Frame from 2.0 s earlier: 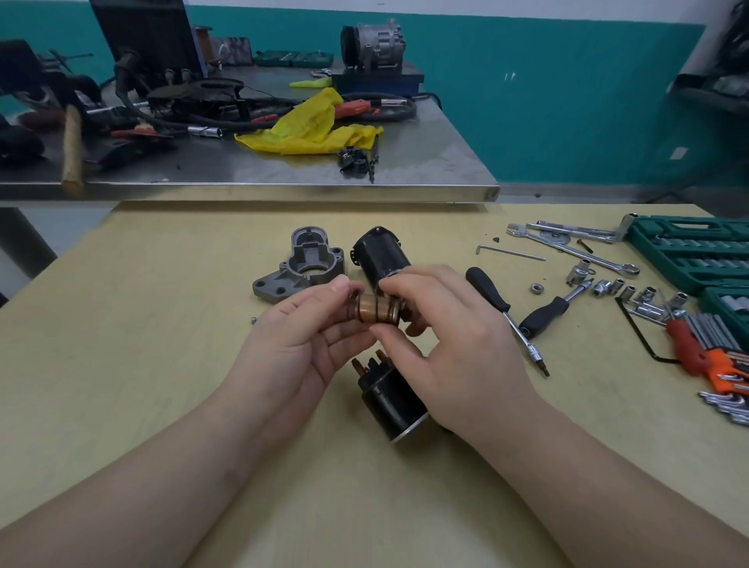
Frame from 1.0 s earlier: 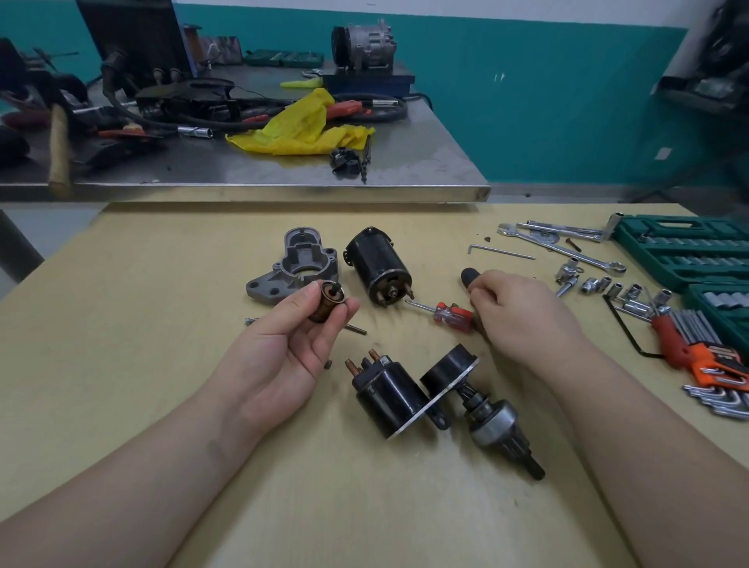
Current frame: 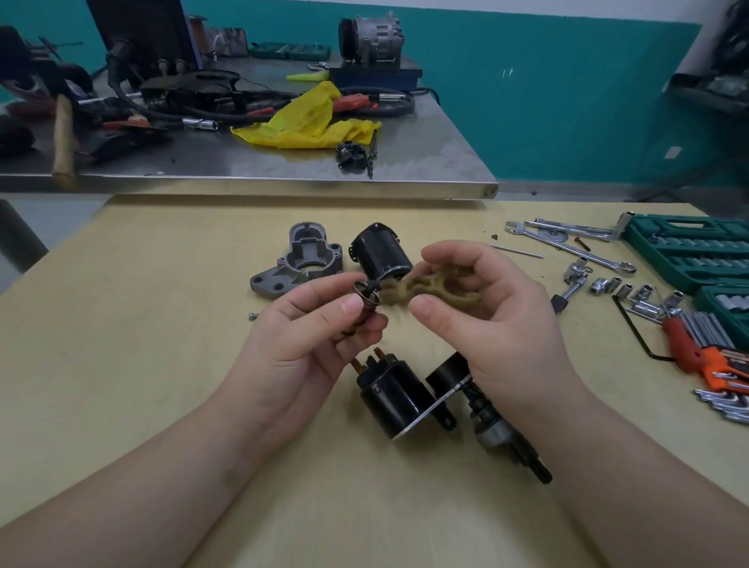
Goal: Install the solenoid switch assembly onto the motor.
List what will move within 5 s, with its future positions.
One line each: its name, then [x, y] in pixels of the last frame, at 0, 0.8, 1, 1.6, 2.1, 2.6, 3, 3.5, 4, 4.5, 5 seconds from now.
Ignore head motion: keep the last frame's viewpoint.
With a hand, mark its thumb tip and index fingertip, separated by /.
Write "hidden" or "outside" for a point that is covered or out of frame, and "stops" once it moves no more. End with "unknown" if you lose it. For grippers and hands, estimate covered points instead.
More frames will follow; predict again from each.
copper solenoid plunger with spring: [362, 302] [368, 300] [370, 308] [366, 307] [364, 306] [376, 310] [380, 303] [368, 278] [358, 302] stops
tan plastic shift fork: [431, 288] [419, 285] [419, 295] [425, 295] [428, 292] [426, 300] [422, 292] [404, 272] [389, 340] [393, 344] [395, 334]
black solenoid and pinion drive assembly: [440, 398] [440, 398] [440, 398] [440, 398] [440, 398] [440, 398] [440, 398] [440, 398] [434, 402] [460, 361] [457, 328]
left hand: [362, 308]/[366, 281] [370, 315]/[369, 280] [373, 316]/[377, 289] [369, 320]/[373, 294] [377, 321]/[373, 292] [378, 321]/[381, 293] [376, 312]/[390, 281] [359, 277]/[384, 261] [342, 293]/[359, 275] [343, 282]/[366, 268] [338, 279]/[361, 272]
right hand: [410, 303]/[424, 258] [428, 274]/[416, 277] [430, 273]/[411, 288] [431, 273]/[418, 292] [435, 269]/[425, 289] [435, 277]/[420, 272] [430, 258]/[409, 268] [423, 248]/[389, 295] [412, 395]/[410, 338] [436, 373]/[441, 329] [444, 304]/[449, 309]

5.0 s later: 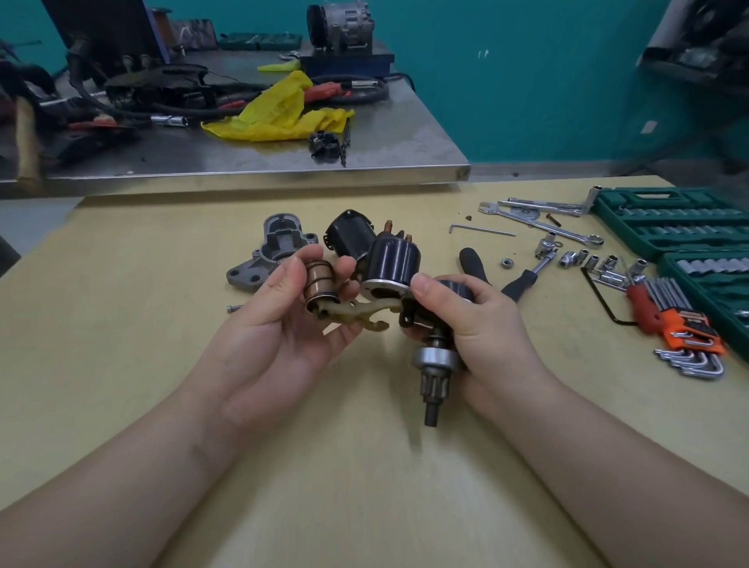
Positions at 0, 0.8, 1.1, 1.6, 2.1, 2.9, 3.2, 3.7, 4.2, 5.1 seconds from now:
copper solenoid plunger with spring: [321, 286] [346, 316] [353, 317] [365, 320] [373, 324] [376, 341] [375, 340] [389, 322] [395, 308] [371, 363]
tan plastic shift fork: [357, 312] [385, 333] [388, 335] [399, 338] [402, 342] [403, 353] [402, 352] [413, 349] [419, 339] [411, 379]
black solenoid and pinion drive assembly: [419, 303] [428, 300] [427, 299] [424, 299] [422, 300] [411, 308] [411, 308] [423, 314] [426, 305] [412, 347]
left hand: [306, 265]/[327, 256] [340, 300]/[355, 295] [347, 303]/[359, 287] [355, 311]/[372, 296] [367, 316]/[384, 305] [379, 326]/[390, 321] [375, 321]/[371, 298] [404, 358]/[368, 265] [409, 345]/[384, 285] [406, 389]/[380, 279]
right hand: [409, 282]/[418, 288] [417, 276]/[434, 282] [415, 280]/[433, 282] [408, 289]/[433, 284] [403, 294]/[431, 289] [391, 304]/[421, 296] [390, 302]/[417, 298] [409, 284]/[424, 295] [428, 271]/[420, 288] [388, 311]/[376, 321]

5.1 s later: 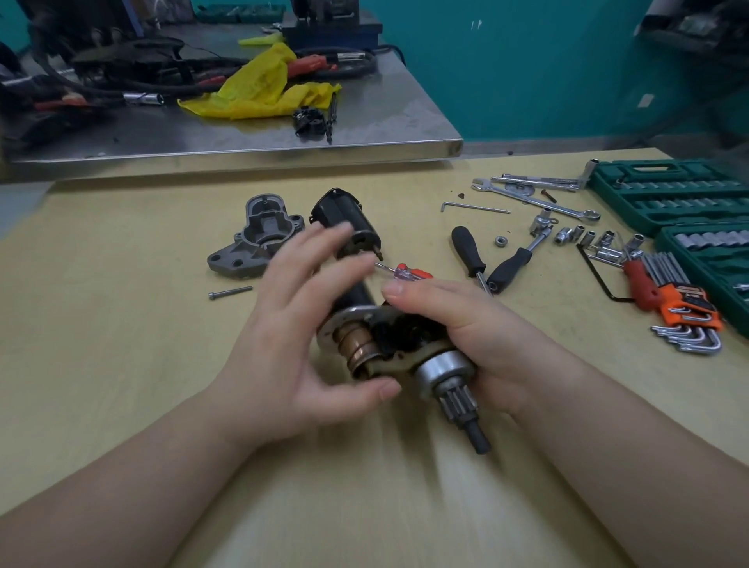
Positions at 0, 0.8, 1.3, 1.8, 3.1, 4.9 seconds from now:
copper solenoid plunger with spring: [358, 348] [327, 276] [345, 288] [341, 301] [334, 308] [349, 313]
tan plastic shift fork: [400, 363] [357, 260] [373, 272] [367, 280] [360, 294] [376, 305]
black solenoid and pinion drive assembly: [398, 330] [361, 304] [374, 318] [370, 325] [367, 326] [377, 337]
left hand: [395, 374]/[365, 259] [314, 260]/[341, 263] [376, 317]/[358, 250] [382, 328]/[347, 268] [366, 327]/[337, 294] [390, 330]/[359, 304]
right hand: [374, 292]/[362, 303] [404, 234]/[357, 302] [396, 279]/[393, 260] [392, 284]/[390, 257] [392, 293]/[381, 260] unknown

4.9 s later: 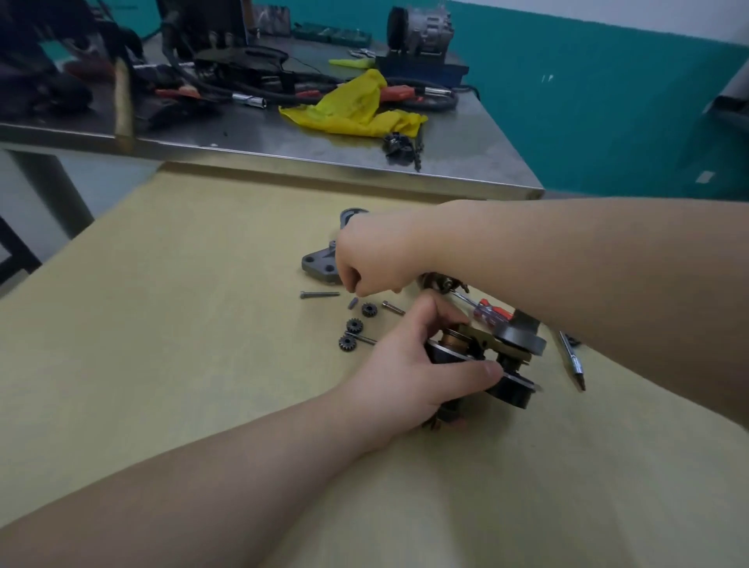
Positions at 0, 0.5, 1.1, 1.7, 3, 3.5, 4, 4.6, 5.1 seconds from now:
copper solenoid plunger with spring: [456, 341] [456, 340] [438, 326] [436, 324] [443, 338] [445, 338] [450, 343] [455, 352] [460, 355]
tan plastic shift fork: [486, 338] [486, 340] [468, 323] [462, 320] [472, 334] [475, 335] [477, 341] [472, 344] [474, 347]
black solenoid and pinion drive assembly: [482, 369] [480, 372] [463, 357] [462, 355] [472, 366] [472, 367] [474, 373] [477, 383] [481, 385]
small steel pivot pin: [352, 303] hidden hidden [492, 313] [511, 319] [505, 307] [469, 336] hidden hidden
left hand: [497, 365]/[466, 334] [496, 360]/[472, 313] [477, 345]/[450, 320] [466, 342]/[459, 302] [473, 376]/[458, 326] [475, 376]/[465, 328] [478, 384]/[467, 332] [488, 394]/[476, 344] [493, 399]/[484, 347]

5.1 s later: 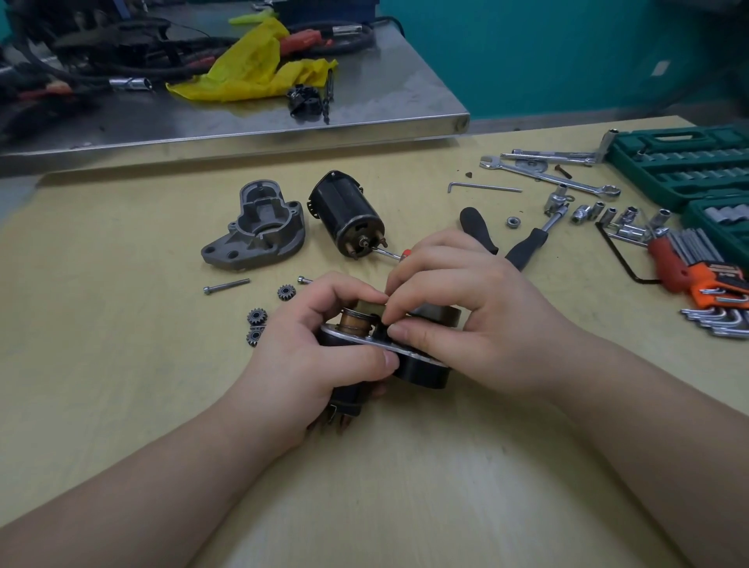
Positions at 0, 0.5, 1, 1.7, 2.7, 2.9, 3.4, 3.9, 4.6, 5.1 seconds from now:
copper solenoid plunger with spring: [357, 322] [357, 325] [357, 328] [360, 325] [340, 305] [351, 288] [397, 217] [367, 259] [352, 298] [337, 352]
tan plastic shift fork: [371, 309] [371, 312] [371, 314] [372, 309] [372, 289] [381, 276] [389, 266] [396, 256] [381, 283] [361, 321]
black solenoid and pinion drive assembly: [385, 350] [385, 350] [384, 353] [383, 353] [375, 323] [383, 307] [422, 265] [397, 287] [387, 316] [379, 352]
left hand: [397, 363]/[385, 306] [401, 368]/[386, 312] [399, 367]/[383, 315] [398, 369]/[388, 310] [380, 329]/[359, 275] [375, 310]/[351, 246] [252, 275]/[254, 281] [235, 286]/[239, 284] [245, 282]/[252, 278] [293, 263]/[294, 266]
right hand: [396, 325]/[393, 324] [392, 329]/[395, 327] [392, 330]/[393, 329] [394, 323]/[389, 311] [386, 317]/[383, 264] [397, 296]/[390, 262] [447, 236]/[434, 237] [421, 265]/[402, 252] [397, 289]/[386, 271] [378, 323]/[363, 269]

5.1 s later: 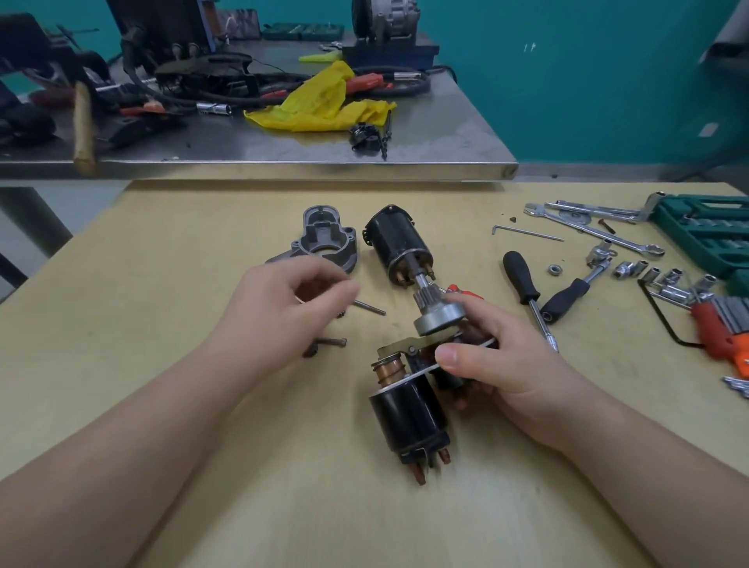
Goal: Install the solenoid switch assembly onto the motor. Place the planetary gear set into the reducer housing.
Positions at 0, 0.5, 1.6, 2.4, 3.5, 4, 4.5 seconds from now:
black solenoid and pinion drive assembly: [428, 377] [398, 376] [234, 291] [308, 327] [308, 331] stops
small planetary gear: [337, 310] [337, 310] hidden [295, 262] [298, 274] stops
left hand: [356, 286]/[355, 288] [427, 355]/[423, 343] [223, 255]/[270, 267] [272, 268]/[336, 271] [277, 266]/[327, 268] [286, 270]/[336, 273] [278, 266]/[338, 275]
right hand: [434, 350]/[418, 299] [447, 280]/[401, 274] [342, 312]/[321, 298] [317, 252]/[319, 250] [318, 267]/[321, 259] [315, 273]/[321, 263] [317, 280]/[317, 264]

